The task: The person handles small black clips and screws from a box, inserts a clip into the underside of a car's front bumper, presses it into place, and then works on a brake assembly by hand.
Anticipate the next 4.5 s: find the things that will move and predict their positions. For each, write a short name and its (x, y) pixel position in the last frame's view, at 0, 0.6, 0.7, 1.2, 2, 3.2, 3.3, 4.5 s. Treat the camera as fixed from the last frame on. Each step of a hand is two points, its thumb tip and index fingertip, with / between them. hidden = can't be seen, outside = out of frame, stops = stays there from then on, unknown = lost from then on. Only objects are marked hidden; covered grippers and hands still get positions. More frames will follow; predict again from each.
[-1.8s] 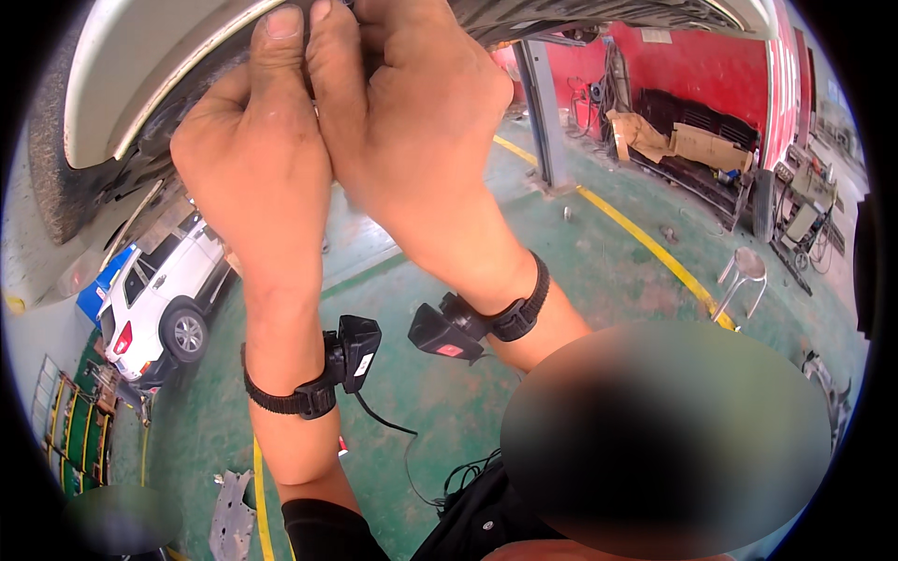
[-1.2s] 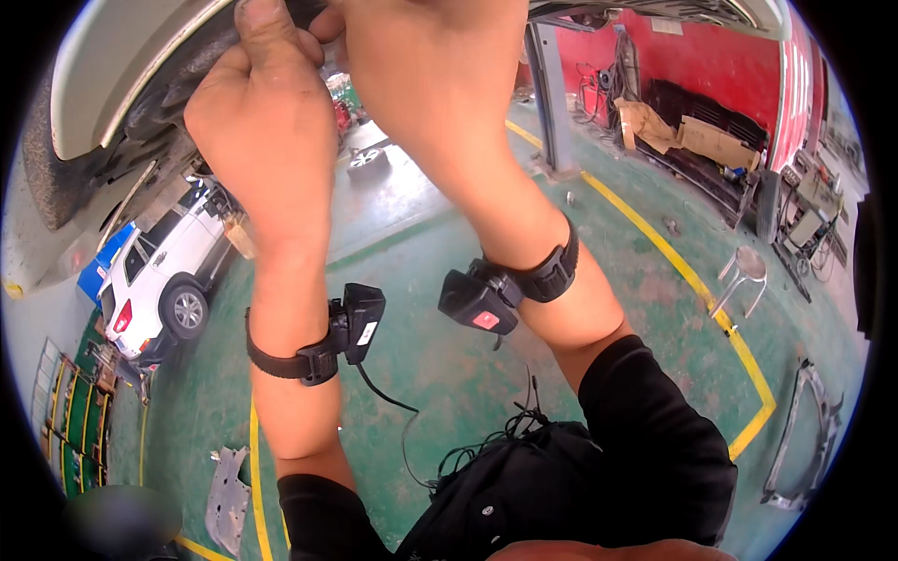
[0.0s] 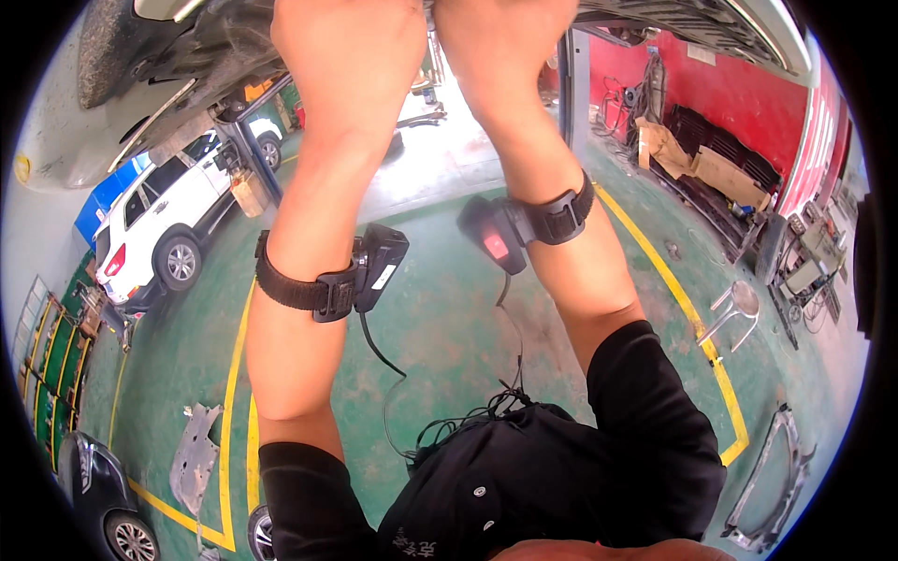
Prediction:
handful of small black clips: hidden hidden hidden (426, 280) (414, 377) (432, 465) (438, 460) (463, 392)
left hand: outside/(388, 5) (368, 33)/(386, 106) (383, 81)/(394, 154) (409, 236)/(418, 273) (406, 353)/(416, 356) (424, 454)/(440, 455) (431, 453)/(447, 454) (462, 379)/(473, 381)
right hand: outside (550, 14)/(536, 72) (574, 9)/(555, 65) outside/(580, 8) (537, 266)/(537, 262) (424, 468)/(426, 451) (430, 466)/(434, 450) (466, 384)/(466, 379)

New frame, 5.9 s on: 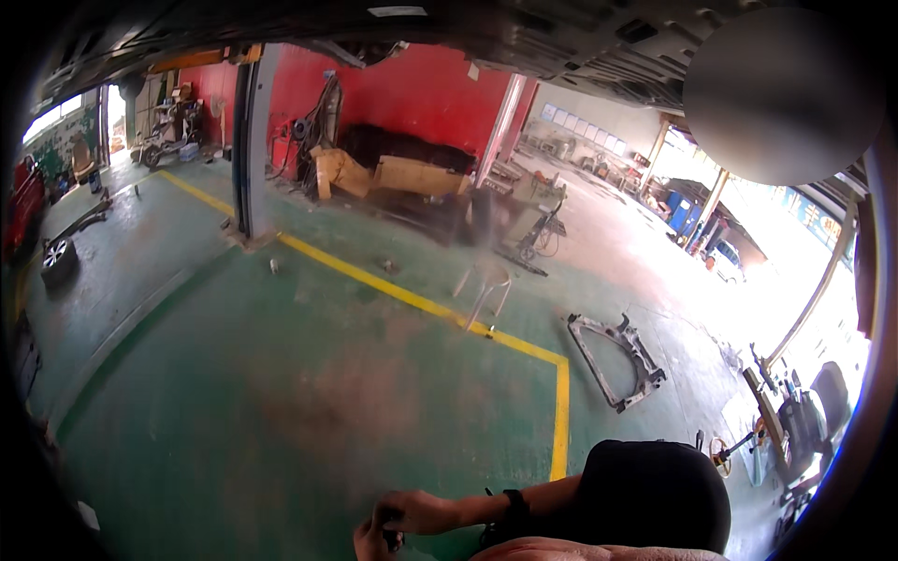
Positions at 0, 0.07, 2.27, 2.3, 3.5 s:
handful of small black clips: (390, 530) (392, 518) (340, 384) (340, 383) (390, 331)
left hand: (378, 517)/(388, 515) (373, 502)/(387, 503) (329, 375)/(345, 379) (330, 373)/(346, 377) (381, 318)/(390, 323)
right hand: (389, 527)/(381, 521) (389, 513)/(382, 507) (349, 374)/(339, 368) (350, 373)/(340, 367) (476, 68)/(467, 75)

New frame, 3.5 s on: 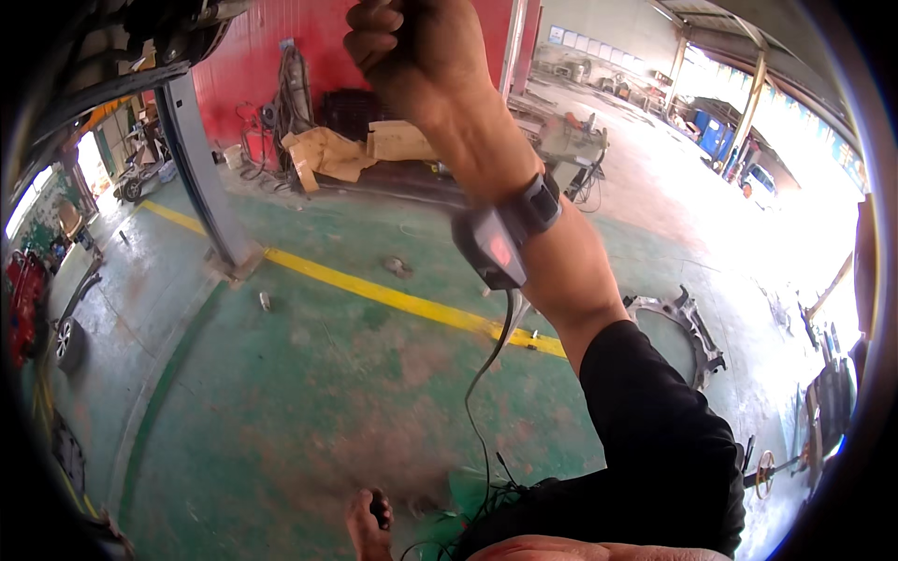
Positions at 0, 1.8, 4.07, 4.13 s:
handful of small black clips: (379, 509) (492, 535) (607, 505) (611, 505)
left hand: (363, 490)/(378, 493) (471, 544)/(474, 533) (600, 523)/(593, 508) (606, 523)/(599, 509)

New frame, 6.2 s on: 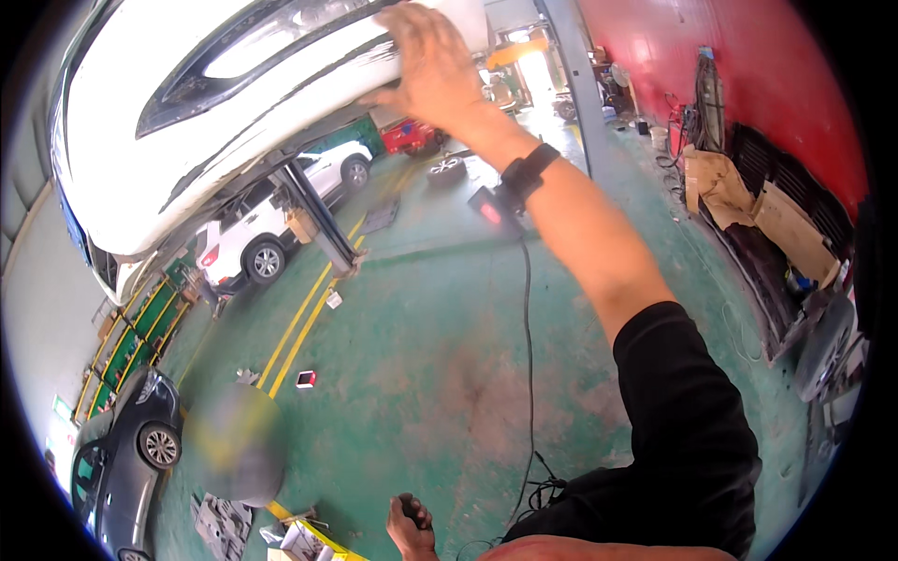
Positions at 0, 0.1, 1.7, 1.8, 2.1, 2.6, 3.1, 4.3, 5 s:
handful of small black clips: (413, 511) (420, 509) outside outside outside outside hidden hidden (273, 494)
left hand: (395, 501)/(410, 498) (399, 500)/(415, 499) outside outside outside outside outside (271, 522)/(270, 522) (268, 491)/(269, 492)
right hand: (367, 97)/(376, 20) (381, 82)/(400, 9) (446, 132)/(441, 132) (441, 158)/(436, 160) (476, 332)/(479, 340) (429, 381)/(430, 384) (340, 383)/(342, 385) (188, 285)/(197, 279) (198, 281)/(203, 279)

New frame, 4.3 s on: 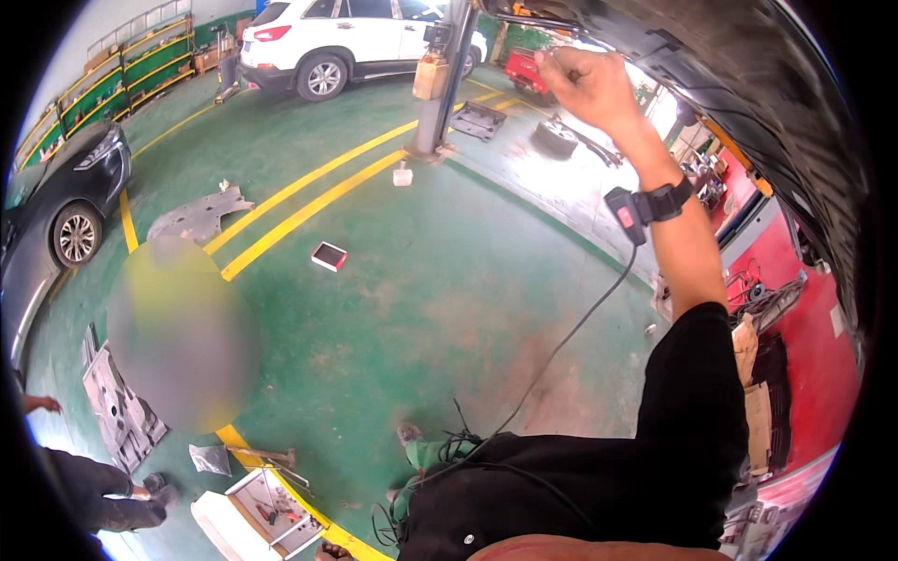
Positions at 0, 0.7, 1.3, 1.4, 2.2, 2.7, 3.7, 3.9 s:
handful of small black clips: hidden (315, 485) (251, 423) (247, 418) (296, 413) (371, 438) (347, 472) (355, 469)
left hand: (322, 540)/(327, 546) (300, 474)/(306, 479) (241, 413)/(246, 413) (236, 404)/(241, 405) (282, 414)/(287, 410) (360, 442)/(356, 439) (338, 477)/(335, 475) (346, 475)/(342, 474)
right hand: (535, 60)/(558, 75) (502, 62)/(529, 75) (418, 227)/(439, 233) (420, 226)/(441, 233) (303, 177)/(318, 180) (263, 209)/(279, 208) (250, 233)/(267, 230) (233, 244)/(248, 240)

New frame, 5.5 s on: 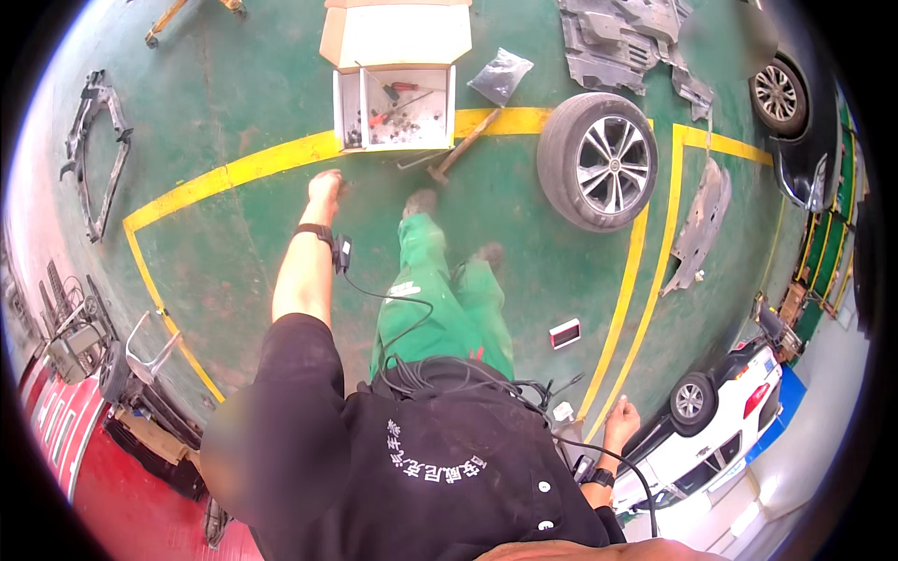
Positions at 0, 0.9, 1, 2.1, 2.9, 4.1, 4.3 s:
left hand: (341, 179)/(342, 172) (340, 228)/(340, 229) (338, 225)/(338, 227) (576, 227)/(568, 232) (663, 314)/(655, 312) (557, 553)/(551, 558) outside
right hand: (624, 396)/(614, 411) (600, 394)/(588, 408) (594, 396)/(582, 409) (494, 462)/(501, 457) (510, 462)/(509, 461) (487, 455)/(483, 452) (510, 433)/(505, 431)

